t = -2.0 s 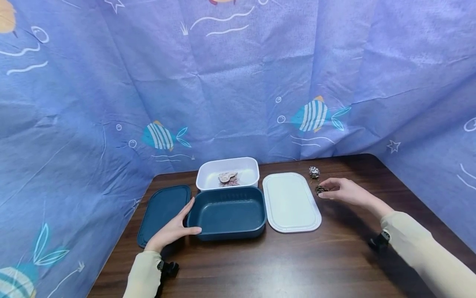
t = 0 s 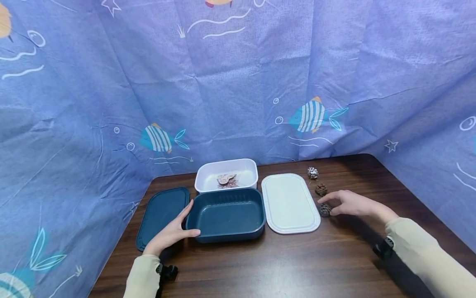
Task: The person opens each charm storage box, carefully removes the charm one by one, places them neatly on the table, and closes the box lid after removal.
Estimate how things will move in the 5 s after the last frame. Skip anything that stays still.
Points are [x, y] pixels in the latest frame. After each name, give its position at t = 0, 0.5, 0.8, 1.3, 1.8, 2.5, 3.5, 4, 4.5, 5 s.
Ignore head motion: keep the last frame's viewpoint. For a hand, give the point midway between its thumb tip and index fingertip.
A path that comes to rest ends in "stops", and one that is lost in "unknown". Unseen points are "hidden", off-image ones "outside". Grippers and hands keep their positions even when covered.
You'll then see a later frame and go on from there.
right hand: [325, 209] [328, 211] [331, 211] [331, 209] [332, 208] [331, 186] [297, 155] [274, 150] [257, 146] [245, 145]

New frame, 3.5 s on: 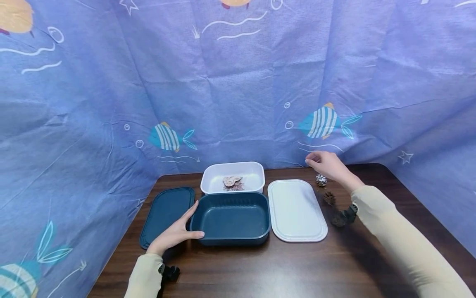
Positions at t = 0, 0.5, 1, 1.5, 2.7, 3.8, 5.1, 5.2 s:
right hand: [307, 161] [283, 154] [265, 149] [253, 148] [229, 176] [229, 186] [230, 179] [230, 178]

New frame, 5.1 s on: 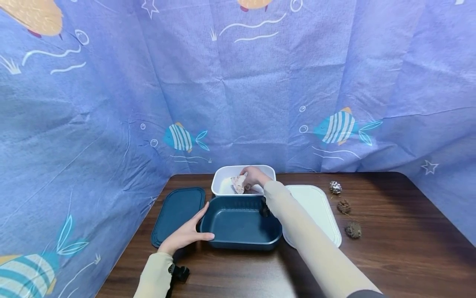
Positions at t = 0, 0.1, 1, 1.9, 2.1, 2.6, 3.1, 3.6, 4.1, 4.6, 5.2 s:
pale wooden heart charm: [239, 183] [239, 182] [248, 163] [279, 148] [287, 147] [309, 143] [328, 142] [350, 139] [369, 145] [376, 154] [374, 167]
right hand: [241, 182] [241, 181] [251, 160] [281, 140] [289, 138] [309, 133] [332, 128] [355, 126] [372, 131] [378, 141] [376, 154]

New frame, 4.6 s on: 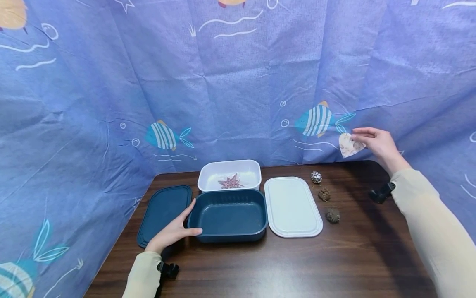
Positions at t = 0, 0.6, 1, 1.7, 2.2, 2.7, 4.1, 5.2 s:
pale wooden heart charm: [350, 145] [349, 157] [348, 164] [346, 172] [348, 181] [350, 189] stops
right hand: [352, 133] [350, 144] [350, 152] [347, 162] [348, 171] [350, 183] [349, 182] [350, 193]

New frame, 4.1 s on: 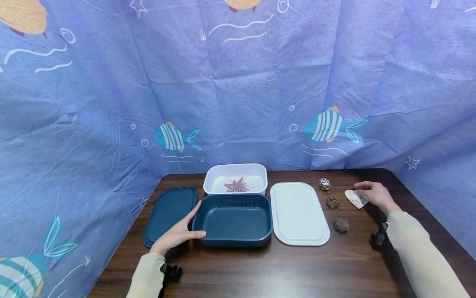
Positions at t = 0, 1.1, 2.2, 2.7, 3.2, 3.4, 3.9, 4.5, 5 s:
pale wooden heart charm: [356, 198] [356, 198] [348, 185] stops
right hand: [359, 190] [360, 201] [355, 188] [353, 179] [331, 161] [318, 155] [290, 149] [261, 154] [242, 172]

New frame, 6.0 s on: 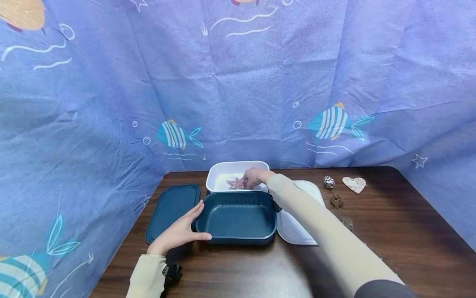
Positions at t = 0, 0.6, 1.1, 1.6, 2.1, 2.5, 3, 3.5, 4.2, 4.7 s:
pink glitter star charm: [237, 184] [236, 183] [235, 184] [236, 184] [238, 177] [240, 162] [257, 150] [289, 138] [340, 142] [361, 155]
right hand: [246, 187] [247, 188] [247, 187] [247, 186] [246, 177] [248, 163] [265, 151] [298, 140] [350, 144] [373, 157]

